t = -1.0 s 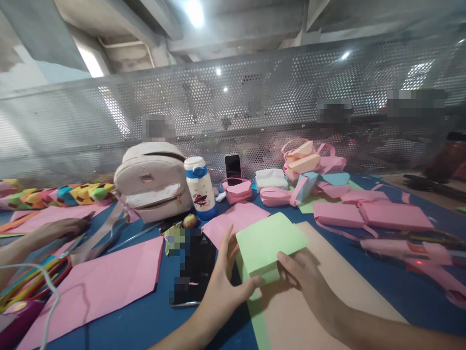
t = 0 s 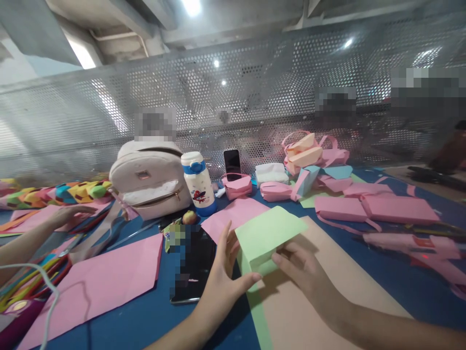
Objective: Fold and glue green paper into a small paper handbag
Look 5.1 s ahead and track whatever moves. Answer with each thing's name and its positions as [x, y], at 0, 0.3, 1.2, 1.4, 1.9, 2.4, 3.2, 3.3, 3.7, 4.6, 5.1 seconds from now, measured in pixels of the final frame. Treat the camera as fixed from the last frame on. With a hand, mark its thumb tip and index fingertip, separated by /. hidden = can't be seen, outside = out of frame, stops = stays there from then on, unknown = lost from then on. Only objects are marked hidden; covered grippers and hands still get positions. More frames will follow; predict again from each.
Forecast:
left hand: [259, 273]/[232, 219] [259, 271]/[233, 220] [259, 268]/[232, 221] [258, 267]/[232, 220] [256, 266]/[231, 220] [258, 268]/[233, 220] [254, 260]/[232, 223] [254, 261]/[232, 224] [256, 267]/[234, 226] [261, 273]/[236, 226] [262, 276]/[237, 228]

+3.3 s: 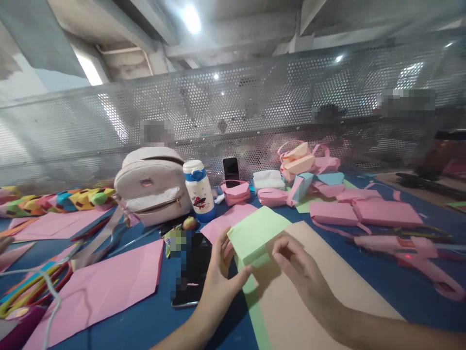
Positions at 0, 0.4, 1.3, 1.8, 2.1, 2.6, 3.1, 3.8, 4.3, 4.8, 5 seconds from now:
light green folded paper bag: [258, 236] [260, 240] [263, 241] [263, 243] [263, 243] [264, 246] [265, 247] [263, 250] [260, 248] [261, 245] [261, 243]
left hand: [252, 261]/[232, 227] [254, 267]/[233, 230] [258, 272]/[236, 229] [259, 275]/[236, 231] [259, 275]/[237, 231] [262, 278]/[239, 232] [264, 279]/[241, 234] [262, 279]/[240, 234] [259, 275]/[238, 233] [259, 273]/[236, 232] [257, 270]/[235, 231]
right hand: [275, 254]/[275, 264] [271, 254]/[266, 251] [272, 255]/[269, 258] [273, 256]/[269, 260] [271, 257]/[269, 261] [270, 263]/[266, 266] [266, 273]/[264, 274] [263, 271]/[263, 274] [266, 265]/[261, 267] [274, 251]/[272, 256] [279, 246]/[278, 256]

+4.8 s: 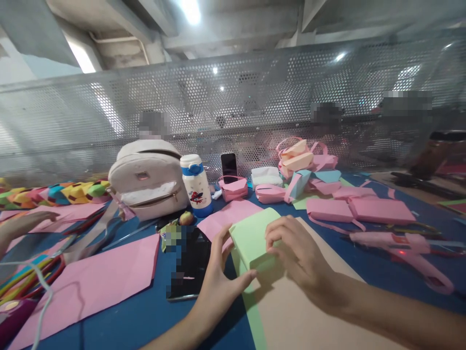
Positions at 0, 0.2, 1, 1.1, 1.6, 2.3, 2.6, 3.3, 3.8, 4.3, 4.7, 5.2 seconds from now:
right hand: [271, 244]/[268, 250] [275, 240]/[274, 250] [262, 256]/[259, 254] [262, 257]/[259, 257] [264, 253]/[265, 258] [263, 253]/[269, 257] [262, 256]/[269, 258] [269, 239]/[264, 254] [262, 251]/[269, 258] [257, 263]/[257, 268] stops

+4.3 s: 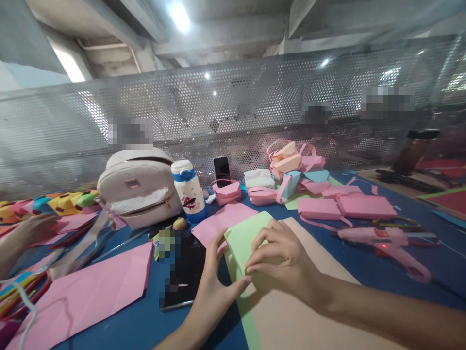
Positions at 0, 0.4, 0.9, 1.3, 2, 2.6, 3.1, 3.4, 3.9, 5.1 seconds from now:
left hand: [248, 271]/[228, 232] [247, 269]/[227, 231] [249, 269]/[227, 231] [246, 266]/[225, 230] [247, 267]/[224, 229] [243, 261]/[222, 228] stops
right hand: [247, 266]/[246, 270] [245, 262]/[249, 267] [247, 263]/[249, 267] [252, 253]/[252, 259] [252, 253]/[253, 259] [254, 248]/[254, 253] [253, 250]/[255, 256] [252, 249]/[256, 251] [256, 243]/[257, 247] [252, 264]/[248, 276]

